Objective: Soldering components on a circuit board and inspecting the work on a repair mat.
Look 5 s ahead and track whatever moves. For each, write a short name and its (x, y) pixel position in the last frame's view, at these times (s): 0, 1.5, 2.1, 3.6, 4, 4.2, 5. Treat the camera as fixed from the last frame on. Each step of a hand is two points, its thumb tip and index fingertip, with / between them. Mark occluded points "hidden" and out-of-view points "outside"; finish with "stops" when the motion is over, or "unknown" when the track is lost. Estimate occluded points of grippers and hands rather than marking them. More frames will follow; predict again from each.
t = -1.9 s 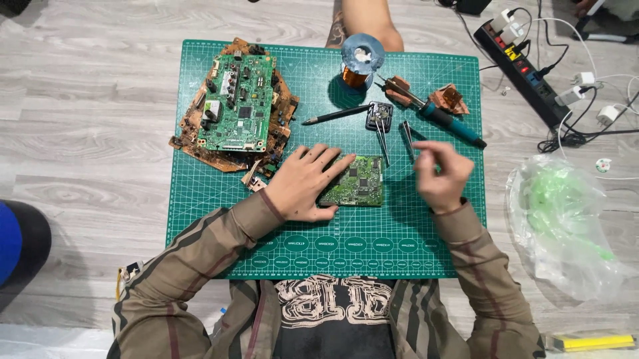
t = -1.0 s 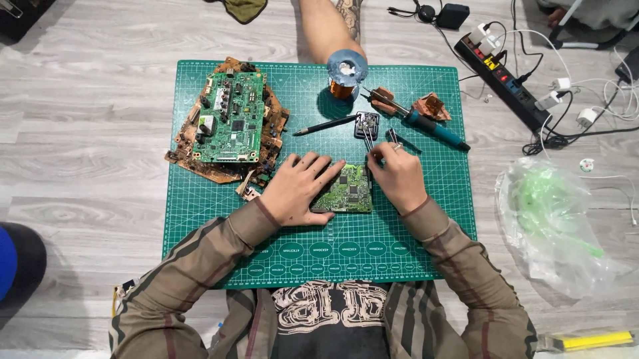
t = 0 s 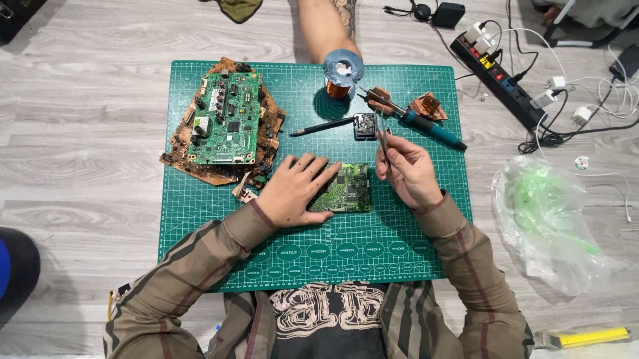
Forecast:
small green circuit board: (341, 187) (343, 182) (349, 176) (348, 176) (343, 176) stops
metal tweezers: (384, 150) (398, 151) (397, 151) (393, 155) (388, 156) stops
left hand: (330, 213)/(338, 162) (331, 209)/(330, 144) (343, 208)/(321, 146) (343, 204)/(324, 149) (339, 203)/(314, 148) (339, 205)/(315, 149) (339, 203)/(309, 149)
right hand: (388, 149)/(381, 132) (410, 152)/(399, 143) (405, 149)/(396, 144) (397, 161)/(388, 156) (394, 159)/(387, 154) (385, 161)/(383, 153) (383, 157)/(380, 152)

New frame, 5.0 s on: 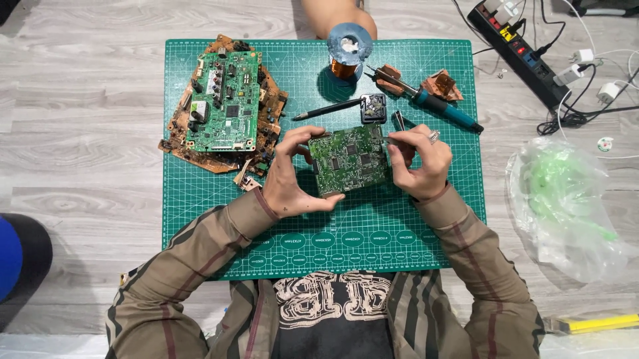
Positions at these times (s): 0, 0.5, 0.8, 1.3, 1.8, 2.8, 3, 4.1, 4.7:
metal tweezers: (399, 144) (396, 142) (395, 141) (395, 138) (396, 140) (386, 147) (384, 145) stops
left hand: (343, 189)/(312, 133) (343, 190)/(314, 135) (346, 187)/(318, 139) (347, 188)/(319, 144) (346, 190)/(315, 144) (343, 184)/(318, 141) (343, 183)/(318, 142) stops
right hand: (390, 141)/(388, 134) (387, 139)/(385, 134) (390, 139)/(387, 134) (392, 139)/(387, 132) (397, 137)/(391, 132) (379, 143)/(378, 138) (378, 142)/(377, 139) stops

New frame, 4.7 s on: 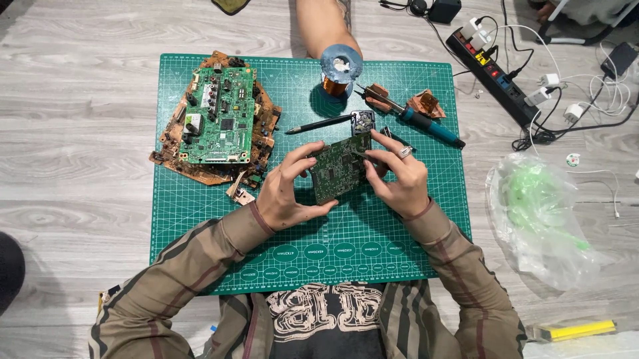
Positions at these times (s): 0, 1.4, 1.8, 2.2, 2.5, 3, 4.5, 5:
small green circuit board: (339, 169) (334, 150) (331, 149) (333, 152) (334, 155) (336, 158) stops
metal tweezers: (373, 159) (398, 141) (393, 142) (386, 147) (380, 152) (376, 152) stops
left hand: (339, 193)/(319, 158) (337, 184)/(297, 129) (334, 180)/(293, 130) (337, 184)/(296, 135) (336, 186)/(298, 140) (337, 189)/(299, 146) (338, 195)/(300, 152) (339, 194)/(300, 152)
right hand: (368, 158)/(368, 154) (387, 142)/(390, 132) (386, 148)/(391, 132) (379, 149)/(381, 136) (375, 151)/(373, 140) (372, 152)/(370, 144) stops

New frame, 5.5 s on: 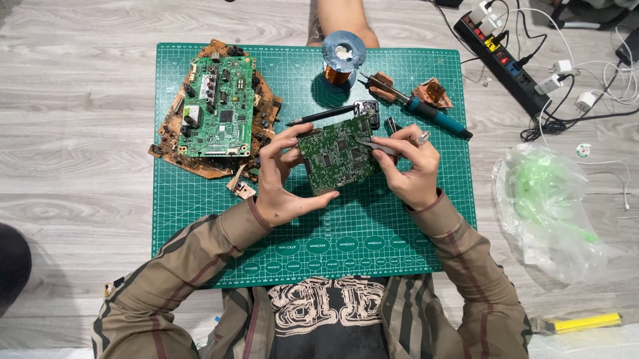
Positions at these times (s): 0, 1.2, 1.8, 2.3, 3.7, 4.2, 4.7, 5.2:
small green circuit board: (337, 154) (347, 191) (345, 187) (348, 185) (345, 175) (343, 172) (343, 171) hidden
teal-handled soldering iron: (416, 106) (416, 106) (417, 104) (416, 104) (464, 114) (441, 127) (433, 129) (432, 129)
left hand: (340, 187)/(300, 140) (331, 217)/(337, 151) (329, 215)/(337, 148) (332, 214)/(335, 148) (333, 205)/(325, 144) (331, 203)/(328, 143) (333, 202)/(332, 144) unknown
right hand: (375, 147)/(374, 137) (379, 138)/(383, 141) (424, 123)/(430, 115) (432, 127)/(444, 116) (484, 99)/(494, 94) (447, 121)/(443, 108) (431, 123)/(425, 112) (428, 122)/(424, 111)

